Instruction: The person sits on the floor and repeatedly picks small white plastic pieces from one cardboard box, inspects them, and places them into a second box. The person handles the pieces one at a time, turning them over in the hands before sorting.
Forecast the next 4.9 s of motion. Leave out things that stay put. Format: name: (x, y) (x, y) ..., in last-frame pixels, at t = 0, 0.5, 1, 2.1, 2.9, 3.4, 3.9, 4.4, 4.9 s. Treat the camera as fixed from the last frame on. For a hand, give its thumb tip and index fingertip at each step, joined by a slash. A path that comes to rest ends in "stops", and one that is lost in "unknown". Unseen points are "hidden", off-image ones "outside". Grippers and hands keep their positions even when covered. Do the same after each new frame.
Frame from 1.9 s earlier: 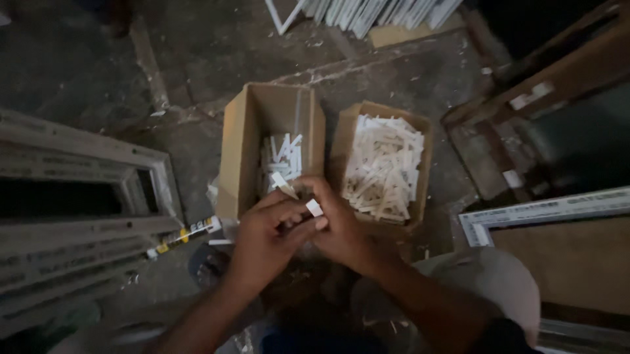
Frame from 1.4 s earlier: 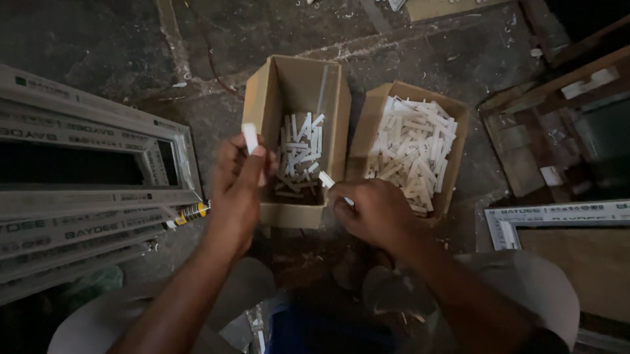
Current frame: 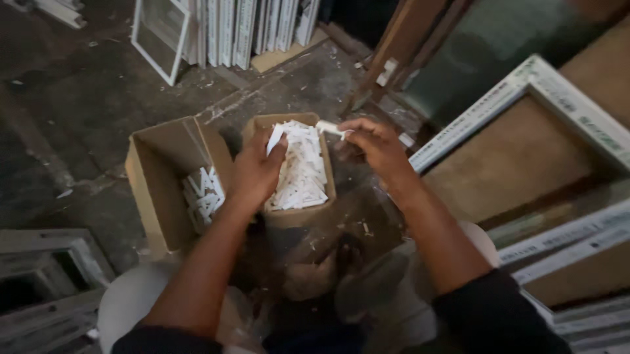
tall cardboard box with open flap: (179, 187) (193, 181) (253, 159) (270, 157) stops
shallow cardboard box full of white pieces: (291, 169) (287, 172) (332, 172) (345, 157) stops
small white plastic piece: (275, 140) (218, 175) (279, 166) (310, 139) (313, 156) (313, 154) (315, 156) (323, 158) (332, 148)
small white plastic piece: (332, 129) hidden hidden (348, 127) (325, 141) (321, 154) (323, 160) (328, 155) (332, 143)
left hand: (284, 140)/(280, 136) (238, 190)/(215, 171) (287, 173)/(278, 159) (314, 129)/(316, 127) (313, 161)/(310, 149) (316, 161)/(309, 137) (320, 165)/(312, 143) (327, 176)/(327, 133) (314, 160)/(319, 139)
right hand: (353, 136)/(345, 134) (326, 197)/(335, 204) (369, 195)/(374, 200) (370, 135)/(370, 134) (334, 157)/(333, 151) (323, 167)/(323, 155) (322, 171)/(327, 155) (330, 166)/(334, 154) (347, 145)/(344, 141)

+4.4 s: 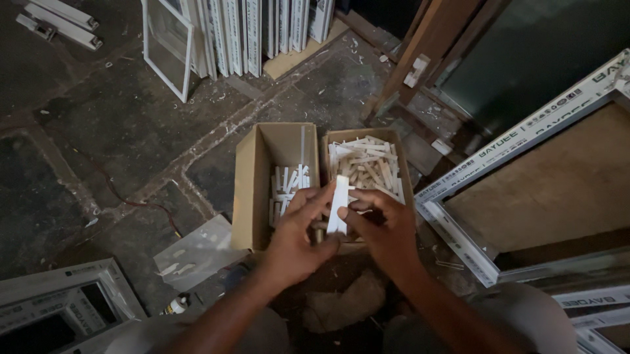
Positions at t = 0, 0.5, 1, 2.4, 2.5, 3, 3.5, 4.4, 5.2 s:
small white plastic piece: (334, 208) (345, 196) (343, 200) (344, 192) (342, 194) (340, 196) (342, 199) hidden hidden
small white plastic piece: (341, 205) (345, 190) (341, 194) (344, 188) (342, 190) (340, 192) (342, 194) hidden hidden
left hand: (339, 235)/(336, 183) (322, 215)/(327, 190) (315, 215)/(324, 194) (318, 209)/(318, 194) (315, 207)/(315, 191) (312, 205)/(312, 189) (314, 210)/(316, 197) (291, 187)/(274, 175) (287, 182)/(276, 175)
right hand: (344, 215)/(349, 198) (363, 191)/(361, 179) (373, 200)/(364, 182) (379, 191)/(370, 177) (378, 190)/(368, 177) (372, 194)/(368, 182) (375, 195)/(380, 185) (386, 185)/(391, 183) (398, 191)/(397, 188)

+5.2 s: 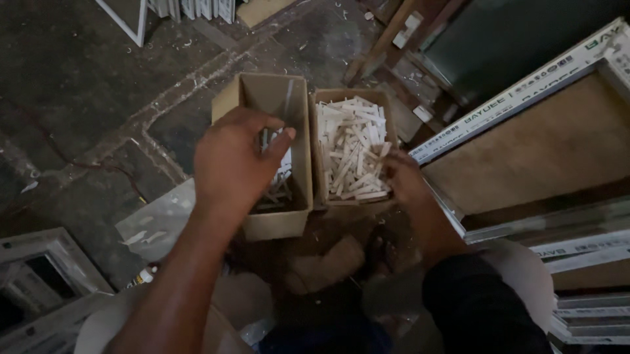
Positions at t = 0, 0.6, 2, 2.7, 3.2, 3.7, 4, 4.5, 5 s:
small white plastic piece: hidden hidden (393, 141) (371, 170) (346, 174) (330, 165) (323, 171) (328, 160) (331, 169)
small white plastic piece: (383, 153) (373, 160) (371, 142) (351, 171) (357, 185) (341, 172) (349, 171) (339, 181) (341, 181)
left hand: (290, 134)/(276, 125) (294, 141)/(283, 130) (326, 164)/(324, 155) (352, 190)/(346, 186) (358, 203)/(355, 200) (343, 190)/(338, 182) (332, 179)/(324, 167) (329, 175)/(328, 161) (332, 184)/(330, 163)
right hand: (383, 154)/(381, 152) (362, 166)/(377, 164) (382, 131)/(380, 128) (383, 150)/(365, 142) (361, 168)/(340, 160) (348, 178)/(345, 171) (353, 174)/(352, 168) (344, 184)/(341, 180) (344, 182)/(343, 176)

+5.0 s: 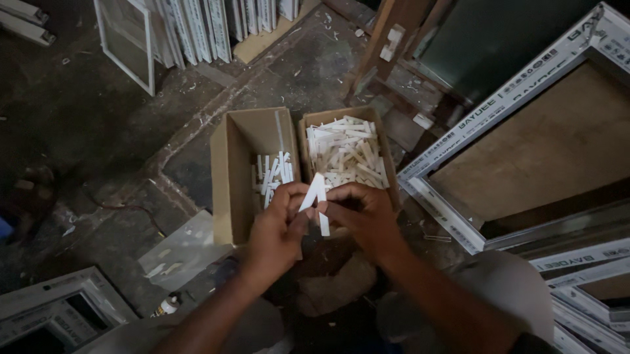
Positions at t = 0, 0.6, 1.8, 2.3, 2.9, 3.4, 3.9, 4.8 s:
small white plastic piece: (309, 197) (322, 196) (326, 191) (320, 199) (319, 184) (319, 184) (321, 188) (261, 177)
small white plastic piece: (323, 206) (332, 189) (326, 185) (320, 195) (319, 180) (319, 180) (321, 183) hidden
left hand: (311, 211)/(308, 190) (326, 226)/(319, 181) (308, 213)/(316, 186) (298, 212)/(313, 190) (294, 199)/(297, 184) (296, 198)/(294, 174) (293, 194)/(293, 180) (256, 186)/(249, 177)
right hand: (325, 207)/(325, 201) (336, 190)/(340, 186) (360, 185)/(358, 171) (345, 202)/(347, 185) (356, 180)/(349, 169) (360, 177)/(350, 166) (358, 182)/(358, 170) (378, 161)/(373, 157)

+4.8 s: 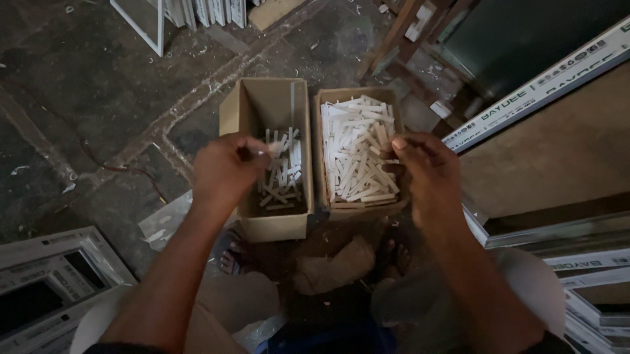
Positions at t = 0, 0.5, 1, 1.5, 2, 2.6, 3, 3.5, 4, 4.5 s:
small white plastic piece: hidden hidden hidden hidden hidden hidden hidden (364, 132) (321, 153) (305, 152)
small white plastic piece: hidden hidden hidden hidden (398, 150) (392, 151) (392, 142) (392, 127) (347, 170) (347, 151)
left hand: (269, 158)/(262, 148) (269, 140)/(254, 125) (256, 141)/(241, 129) (274, 146)/(263, 134) (277, 150)/(267, 137) (275, 152)/(271, 139) (284, 148)/(278, 138) (306, 157)/(307, 148) (328, 166)/(327, 164) (310, 163)/(310, 151)
right hand: (400, 143)/(395, 138) (407, 138)/(401, 134) (380, 165)/(382, 161) (383, 173)/(394, 173) (380, 171)/(387, 164) (377, 156)/(389, 148) (362, 179)/(374, 175) (372, 137)/(377, 143) (331, 176)/(335, 163) (350, 161)/(343, 155)

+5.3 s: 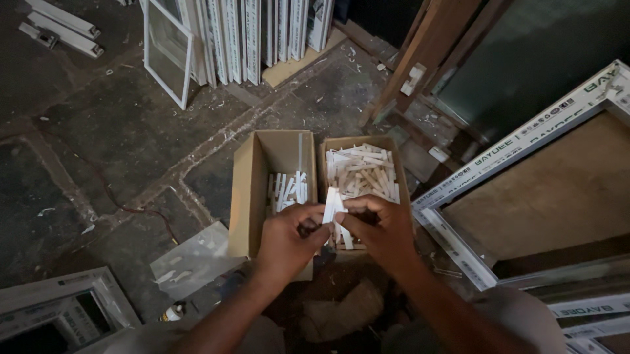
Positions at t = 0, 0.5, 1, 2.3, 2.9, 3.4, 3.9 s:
small white plastic piece: (329, 209) (337, 217) (347, 210) (346, 205) (344, 217) (343, 223) (337, 242)
small white plastic piece: (343, 218) (343, 221) (354, 202) (346, 200) (342, 213) (341, 219) (335, 238)
left hand: (329, 230)/(326, 210) (335, 231)/(340, 207) (338, 239)/(333, 209) (324, 224)/(325, 208) (326, 238)/(327, 230) (329, 240)/(328, 239) (336, 255)/(330, 252)
right hand: (340, 218)/(343, 211) (344, 219)/(349, 187) (357, 201)/(363, 182) (374, 193)/(367, 188) (365, 201)/(358, 196) (359, 207)/(354, 201) (352, 221)/(348, 220)

